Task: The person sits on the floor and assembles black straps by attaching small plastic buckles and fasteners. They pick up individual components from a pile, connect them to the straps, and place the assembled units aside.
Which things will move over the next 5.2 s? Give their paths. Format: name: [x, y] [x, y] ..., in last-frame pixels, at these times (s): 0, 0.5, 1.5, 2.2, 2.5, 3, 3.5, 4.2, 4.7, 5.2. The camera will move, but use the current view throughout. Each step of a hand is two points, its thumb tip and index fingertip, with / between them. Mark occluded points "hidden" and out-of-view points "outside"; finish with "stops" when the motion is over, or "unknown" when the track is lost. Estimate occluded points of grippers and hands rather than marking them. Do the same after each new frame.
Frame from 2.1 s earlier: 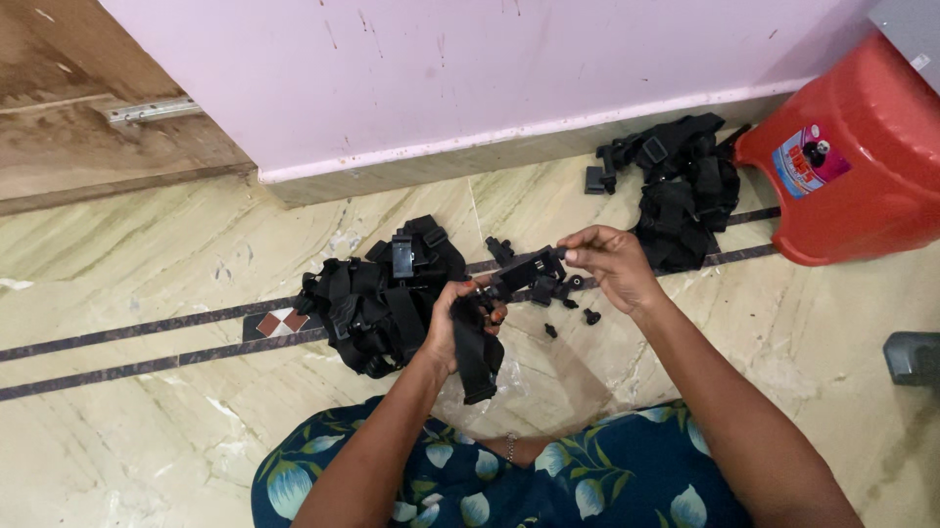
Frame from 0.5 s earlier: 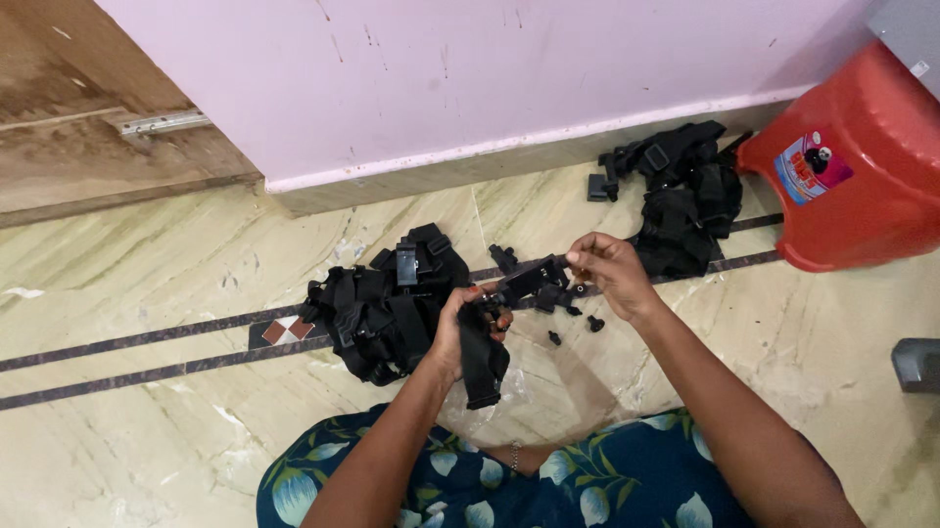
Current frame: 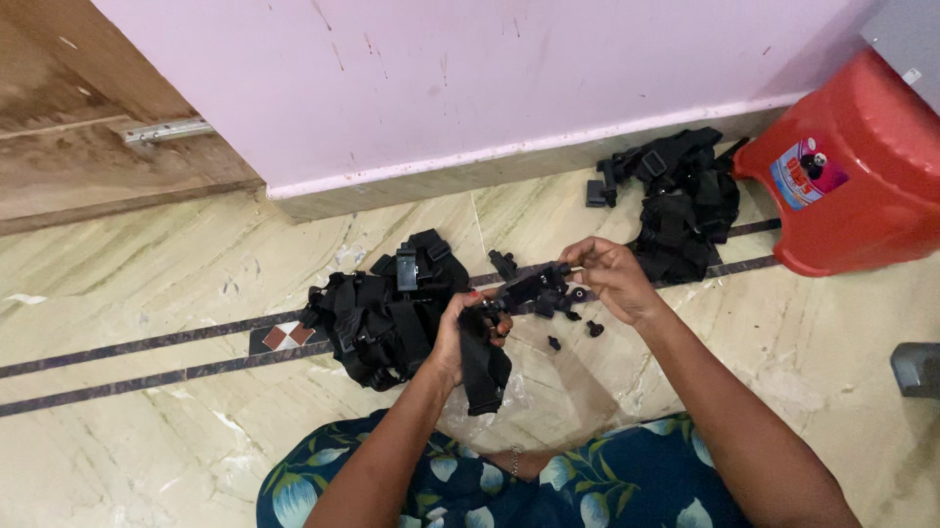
black head strap with attached phone clamp: [485, 340] [484, 342] [485, 340] [483, 341] [483, 341] [481, 341] [477, 348] [467, 348] [483, 321] [483, 326]
left hand: [475, 294]/[498, 295] [474, 295]/[497, 298] [476, 294]/[499, 295] [475, 294]/[497, 296] [474, 294]/[498, 295] [471, 290]/[492, 301] [474, 291]/[487, 311] [464, 289]/[489, 296] [465, 282]/[491, 279] [478, 286]/[495, 281]
right hand: [578, 276]/[577, 263] [574, 275]/[571, 265] [575, 249]/[578, 268] [570, 272]/[567, 267] [577, 250]/[565, 262] [559, 272]/[563, 269] [564, 284]/[564, 282] [557, 268]/[560, 277] [565, 254]/[564, 273] [562, 250]/[560, 262]

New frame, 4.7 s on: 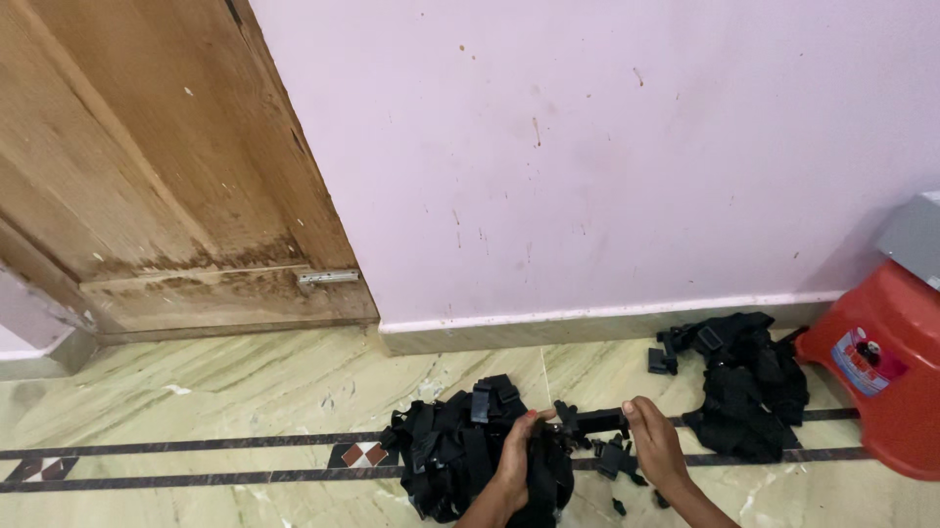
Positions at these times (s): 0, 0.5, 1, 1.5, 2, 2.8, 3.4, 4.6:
black head strap with attached phone clamp: [548, 458] [548, 462] [542, 457] [543, 462] [511, 412] [490, 449] [503, 428] [503, 428]
black elastic head strap: [739, 419] [739, 419] [739, 419] [739, 419] [739, 419] [739, 419] [739, 419] [735, 381]
left hand: [533, 418]/[557, 419] [545, 424]/[561, 421] [539, 423]/[556, 424] [540, 417]/[557, 418] [480, 384]/[481, 372] [508, 436]/[483, 386] [543, 450]/[541, 392] [609, 462]/[608, 417]
right hand: [627, 401]/[628, 421] [622, 396]/[622, 408] [618, 401]/[622, 415] [617, 407]/[621, 417] [622, 400]/[618, 409] outside [628, 434]/[627, 419] [714, 391]/[719, 385]

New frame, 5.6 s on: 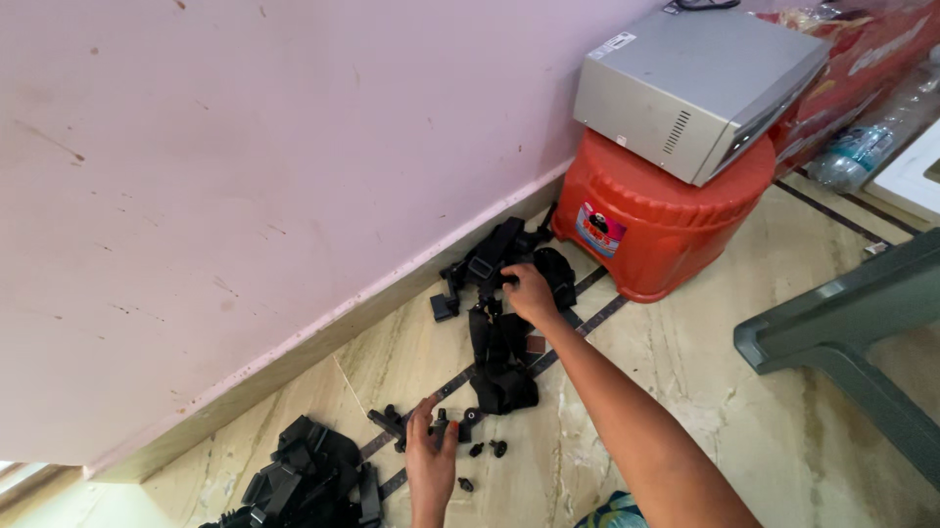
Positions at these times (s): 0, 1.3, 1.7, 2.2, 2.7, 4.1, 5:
black plastic phone clamp: [444, 307] [444, 361] [431, 402] [416, 407] [451, 385] [495, 430] [449, 425]
left hand: [454, 421]/[432, 394] [464, 425]/[442, 404] [416, 437]/[396, 424] [420, 435]/[409, 421] [461, 425]/[426, 397] [512, 447]/[482, 412] [462, 434]/[441, 410]
right hand: [504, 284]/[503, 268] [447, 332]/[445, 334] [449, 388]/[445, 387] [433, 413]/[412, 395] [465, 368]/[463, 374] [512, 435]/[490, 413] [481, 451]/[479, 451]

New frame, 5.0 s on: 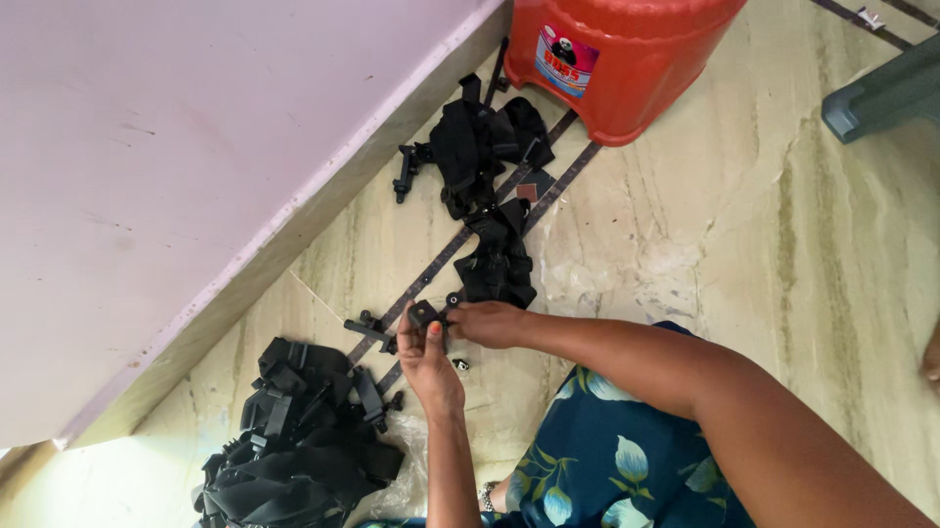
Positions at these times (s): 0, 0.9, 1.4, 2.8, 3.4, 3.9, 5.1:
black plastic phone clamp: [423, 317] [449, 308] [451, 316] [443, 313] [445, 313] [442, 314] [446, 266]
small black thumb screw: [448, 317] [461, 299] [463, 296] [455, 298] [450, 300] [446, 300] hidden
left hand: [437, 324]/[411, 304] [466, 320]/[445, 293] [466, 323]/[446, 301] [435, 323]/[447, 304] [434, 323]/[449, 312] [438, 322]/[442, 301] outside
right hand: [462, 336]/[460, 336] [466, 298]/[453, 296] [474, 297]/[466, 290] [461, 310]/[465, 298] [454, 299]/[449, 296] [448, 306]/[447, 294] [459, 250]/[449, 237]

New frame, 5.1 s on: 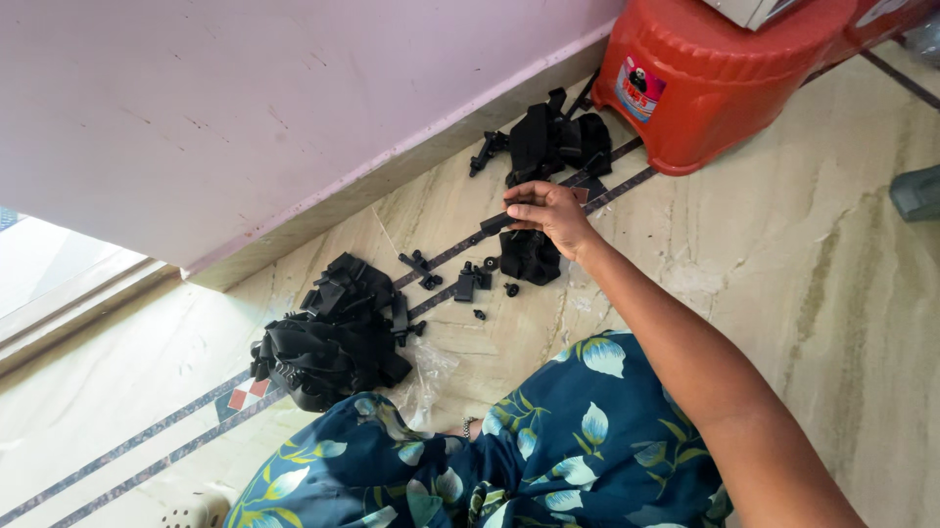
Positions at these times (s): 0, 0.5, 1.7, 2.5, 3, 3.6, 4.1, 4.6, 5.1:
black plastic phone clamp: [499, 220] [482, 248] [461, 276] stops
left hand: [291, 455]/[313, 463] [322, 324]/[339, 306] [469, 294]/[470, 273] [457, 289]/[464, 274] [453, 289]/[463, 278] [460, 294]/[462, 273] stops
right hand: [513, 209]/[508, 198] [496, 240]/[486, 223] [487, 266]/[471, 259] [472, 271]/[461, 258] [474, 273]/[473, 267] [472, 274]/[472, 264] [478, 268]/[471, 256] [473, 262]/[493, 269] [476, 269]/[481, 257]

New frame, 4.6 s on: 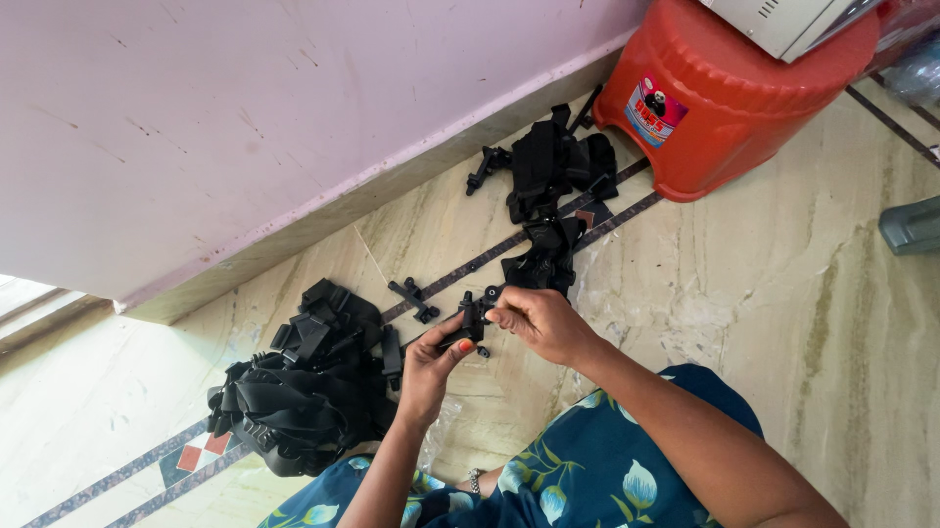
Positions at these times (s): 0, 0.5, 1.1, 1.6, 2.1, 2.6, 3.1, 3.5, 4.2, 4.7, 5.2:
left hand: [470, 344]/[467, 315] [469, 342]/[467, 315] [469, 341]/[466, 317] [467, 339]/[467, 318] [466, 338]/[467, 318] [452, 336]/[455, 307] [452, 329]/[462, 321] [450, 329]/[460, 321] [456, 332]/[462, 321] stops
right hand: [490, 315]/[512, 322] [493, 323]/[497, 308] [491, 324]/[489, 311] [489, 323]/[487, 307] [487, 318]/[503, 314] [486, 314]/[494, 311] [494, 326]/[492, 307] [495, 333]/[491, 315] [488, 327]/[499, 324] [481, 336]/[484, 320] [483, 322]/[502, 321]

